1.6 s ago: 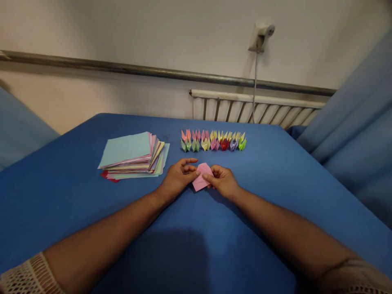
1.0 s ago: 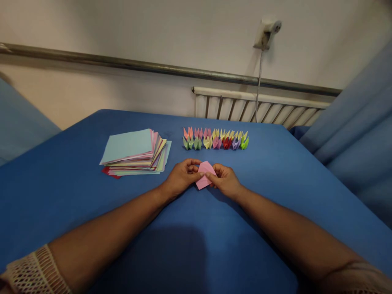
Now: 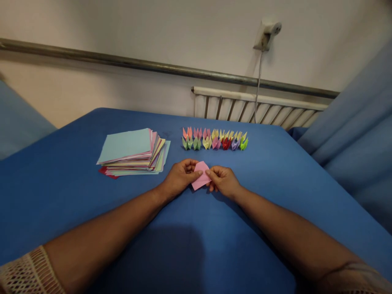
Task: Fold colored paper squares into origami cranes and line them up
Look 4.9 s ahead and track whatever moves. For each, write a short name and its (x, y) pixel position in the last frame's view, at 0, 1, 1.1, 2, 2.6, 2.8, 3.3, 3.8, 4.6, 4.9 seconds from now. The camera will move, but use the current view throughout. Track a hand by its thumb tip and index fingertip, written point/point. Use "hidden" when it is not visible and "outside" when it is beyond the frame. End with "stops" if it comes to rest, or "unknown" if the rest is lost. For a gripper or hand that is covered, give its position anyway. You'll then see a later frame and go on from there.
folded pink origami paper: (202, 175) (202, 173) (202, 173) (202, 169) (205, 170) (207, 169) (203, 165) stops
left hand: (205, 173)/(200, 165) (202, 170)/(200, 161) (203, 172)/(201, 161) (199, 164)/(200, 171) (206, 179)/(203, 154) (205, 178)/(207, 164) (202, 170)/(201, 159) stops
right hand: (204, 170)/(208, 180) (205, 169)/(209, 178) (205, 170)/(209, 179) (209, 169)/(211, 175) (212, 163)/(213, 173) (214, 162)/(213, 171) (215, 162)/(210, 170) (211, 167)/(209, 171) stops

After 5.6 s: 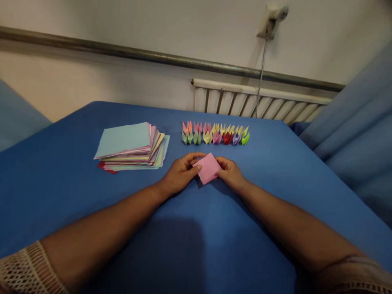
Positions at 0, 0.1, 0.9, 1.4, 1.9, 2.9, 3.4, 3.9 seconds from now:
left hand: (205, 168)/(207, 156) (205, 168)/(207, 157) (206, 172)/(206, 159) (201, 166)/(200, 166) (199, 164)/(198, 164) (202, 168)/(203, 166) (202, 170)/(204, 164) (203, 165)/(202, 161)

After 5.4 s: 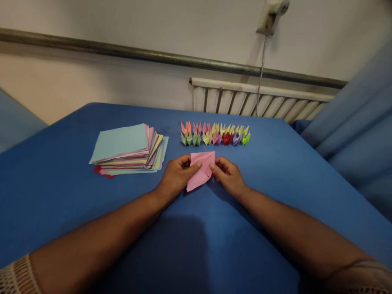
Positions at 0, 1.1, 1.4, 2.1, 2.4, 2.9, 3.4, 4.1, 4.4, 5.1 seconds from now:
folded pink origami paper: (201, 170) (197, 166) (199, 166) (204, 173) (202, 173) (202, 172) (201, 169) (202, 178) stops
left hand: (204, 164)/(203, 161) (201, 163)/(194, 161) (203, 165)/(196, 164) (203, 173)/(200, 173) (206, 172)/(203, 168) (206, 171)/(205, 163) (201, 163)/(199, 159) (206, 167)/(205, 166) (206, 168)/(202, 165) (208, 173)/(204, 164)
right hand: (209, 166)/(210, 167) (213, 163)/(209, 171) (204, 171)/(208, 172) (209, 175)/(211, 172) (212, 176)/(207, 170) (211, 175)/(207, 169) (211, 172)/(209, 162) (214, 169)/(209, 168) (213, 167)/(212, 163) (211, 163)/(213, 170)

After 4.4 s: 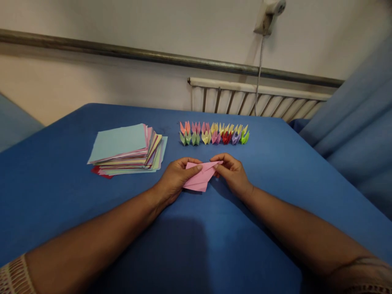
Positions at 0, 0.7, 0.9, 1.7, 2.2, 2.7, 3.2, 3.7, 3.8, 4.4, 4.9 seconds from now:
folded pink origami paper: (201, 176) (201, 178) (203, 177) (200, 176) (203, 183) (201, 183) (202, 182) (206, 181) stops
left hand: (205, 167)/(201, 164) (207, 171)/(203, 162) (209, 173)/(205, 163) (201, 177)/(202, 164) (201, 183)/(210, 176) (207, 195)/(211, 178) (199, 189)/(203, 182) (207, 186)/(203, 182) (207, 187)/(203, 182) (207, 183)/(202, 183) (208, 184)/(205, 182)
right hand: (212, 166)/(211, 162) (210, 162)/(212, 169) (211, 161)/(213, 167) (214, 158)/(214, 166) (210, 176)/(210, 173) (218, 187)/(208, 183) (221, 190)/(212, 183) (227, 176)/(220, 176) (229, 173)/(222, 174) (225, 193)/(215, 184) (225, 193)/(215, 184)

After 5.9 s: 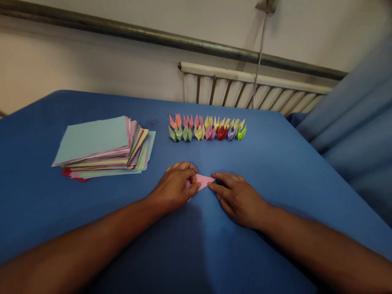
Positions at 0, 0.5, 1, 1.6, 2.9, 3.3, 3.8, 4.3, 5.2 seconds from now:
folded pink origami paper: (201, 181) (200, 181) (200, 182) (204, 182) (204, 182) (208, 182) (209, 181) (209, 182) (206, 182)
left hand: (199, 185)/(195, 187) (199, 185)/(195, 187) (201, 184)/(201, 179) (204, 184)/(202, 182) (202, 184)/(201, 183) (204, 185)/(205, 182) (205, 185)/(203, 184) stops
right hand: (220, 197)/(208, 185) (221, 195)/(215, 180) (218, 199)/(208, 183) (218, 199)/(209, 182) (217, 199)/(212, 182) (221, 197)/(210, 185) (220, 198)/(209, 185) (220, 195)/(212, 183) (216, 196)/(211, 179)

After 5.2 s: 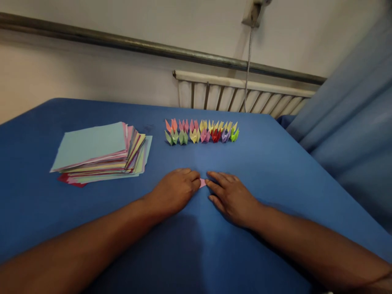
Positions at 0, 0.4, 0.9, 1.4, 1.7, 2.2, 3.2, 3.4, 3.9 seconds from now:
folded pink origami paper: (202, 183) (202, 183) (198, 185) (183, 180) (183, 180) (184, 186) (184, 177) (184, 178) (176, 169)
left hand: (199, 187)/(200, 186) (197, 188)/(201, 186) (196, 187)/(202, 185) (191, 201)/(200, 190) (190, 204)/(200, 194) (179, 171)/(182, 166) (185, 173)/(182, 175) (186, 174)/(183, 175) (175, 160)/(175, 160)
right hand: (212, 196)/(207, 180) (217, 193)/(214, 182) (209, 200)/(203, 179) (198, 201)/(195, 178) (192, 202)/(191, 178) (198, 196)/(197, 181) (187, 173)/(187, 176) (183, 176)/(188, 180) (179, 188)/(183, 181)

